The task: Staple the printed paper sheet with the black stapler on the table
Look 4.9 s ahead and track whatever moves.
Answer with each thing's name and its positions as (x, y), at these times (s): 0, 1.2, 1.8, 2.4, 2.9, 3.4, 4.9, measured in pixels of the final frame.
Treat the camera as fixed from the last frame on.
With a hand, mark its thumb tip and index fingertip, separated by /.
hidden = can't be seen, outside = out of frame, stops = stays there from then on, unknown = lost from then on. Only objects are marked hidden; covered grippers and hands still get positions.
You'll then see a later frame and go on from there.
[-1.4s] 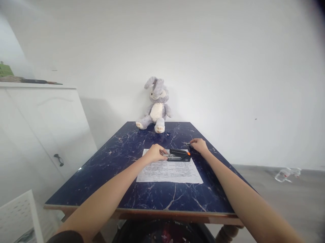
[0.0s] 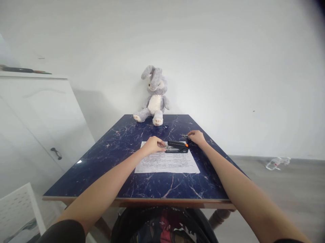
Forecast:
black stapler: (177, 147) (177, 147) (176, 147) (176, 146) (175, 146) (177, 147) (129, 149)
printed paper sheet: (167, 160) (167, 160) (167, 160) (167, 160) (167, 160) (167, 160) (114, 160)
small strip of staples: hidden hidden hidden hidden hidden (161, 142) (122, 116)
left hand: (166, 151)/(166, 147) (158, 150)/(159, 147) (161, 149)/(160, 147) (162, 148)/(161, 147) (166, 148)/(165, 148) (162, 143)/(161, 145) (124, 115)/(123, 118)
right hand: (190, 137)/(187, 135) (183, 133)/(181, 134) (171, 145)/(170, 142) (170, 147)/(167, 144) (168, 148)/(167, 145) (174, 150)/(171, 147) (140, 147)/(125, 141)

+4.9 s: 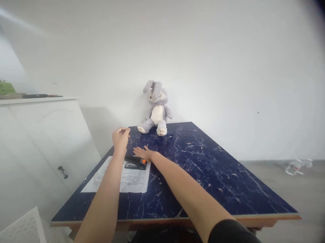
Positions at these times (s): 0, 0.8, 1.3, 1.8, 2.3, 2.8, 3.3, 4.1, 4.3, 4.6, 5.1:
black stapler: (136, 163) (136, 163) (136, 163) (186, 157) (187, 154) (190, 152) (191, 153) (191, 153) (191, 153) (191, 153) (193, 148)
printed paper sheet: (121, 175) (160, 184) (179, 171) stops
small strip of staples: (127, 130) (140, 133) (133, 151) stops
left hand: (130, 129)/(129, 131) (140, 133)/(142, 134) (170, 158)/(172, 152) (173, 159)/(172, 152) (171, 157)/(173, 156) (171, 157)/(173, 158) (171, 158)/(174, 158) (184, 169)/(184, 161) (185, 174)/(184, 158) unknown
right hand: (146, 160)/(130, 154) (170, 167)/(158, 157) (186, 148)/(181, 144) (187, 161)/(181, 155) (187, 157)/(186, 154) (188, 155)/(186, 151) (189, 156)/(187, 152) (187, 154)/(182, 149) (186, 154)/(182, 150) (186, 157)/(184, 152) (189, 151)/(189, 147)

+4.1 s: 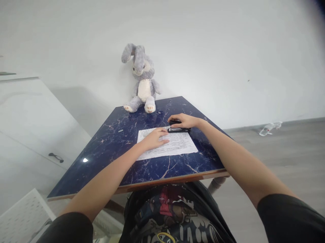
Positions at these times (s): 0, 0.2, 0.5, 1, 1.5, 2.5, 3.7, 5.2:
black stapler: (178, 126) (179, 126) (179, 127) (181, 122) (190, 117) (190, 122) (186, 126) (160, 131)
printed paper sheet: (167, 142) (167, 142) (167, 142) (167, 142) (164, 141) (150, 134) (154, 139) (155, 141)
right hand: (172, 127)/(169, 123) (172, 128)/(168, 124) (172, 130)/(170, 126) (175, 124)/(175, 121) (186, 118)/(185, 115) (187, 124)/(185, 122) (169, 127)/(173, 127) (167, 129)/(163, 127)

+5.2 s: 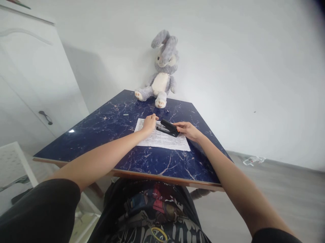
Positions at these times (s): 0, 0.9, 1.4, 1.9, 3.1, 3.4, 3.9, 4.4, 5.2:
black stapler: (168, 128) (171, 122) (173, 130) (174, 130) (171, 129) (171, 129) (171, 129) (170, 129) (188, 134)
printed paper sheet: (161, 136) (161, 136) (161, 136) (161, 136) (161, 136) (161, 136) (161, 136) (161, 137) (178, 141)
left hand: (154, 114)/(159, 120) (156, 117)/(159, 116) (174, 123)/(175, 118) (175, 127)/(175, 123) (155, 118)/(157, 118) (140, 113)/(142, 111) (127, 115)/(128, 114) (140, 116)/(143, 116) (136, 114)/(136, 113)
right hand: (177, 129)/(172, 126) (177, 125)/(172, 120) (172, 128)/(173, 118) (176, 128)/(168, 125) (189, 125)/(187, 126) (189, 126)/(184, 123) (189, 123)/(184, 124) (172, 134)/(169, 124) (186, 137)/(184, 134)

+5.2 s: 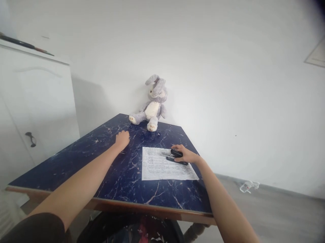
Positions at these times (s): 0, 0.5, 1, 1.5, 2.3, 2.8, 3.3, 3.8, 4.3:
black stapler: (177, 157) (177, 156) (167, 157) (167, 157) (167, 157) (166, 157) (166, 157) (167, 157) (173, 159)
left hand: (128, 137)/(129, 136) (142, 138)/(144, 137) (158, 155)/(158, 154) (158, 154)/(157, 155) (157, 153)/(159, 152) (157, 155)/(158, 155) (155, 155)/(157, 153) (155, 148)/(155, 147) (131, 124)/(131, 131)
right hand: (174, 161)/(173, 157) (174, 158)/(175, 156) (164, 159)/(168, 157) (164, 159)/(168, 157) (165, 159)/(168, 157) (165, 159)/(167, 158) (164, 160)/(168, 158) (166, 161)/(166, 157) (169, 151)/(166, 146)

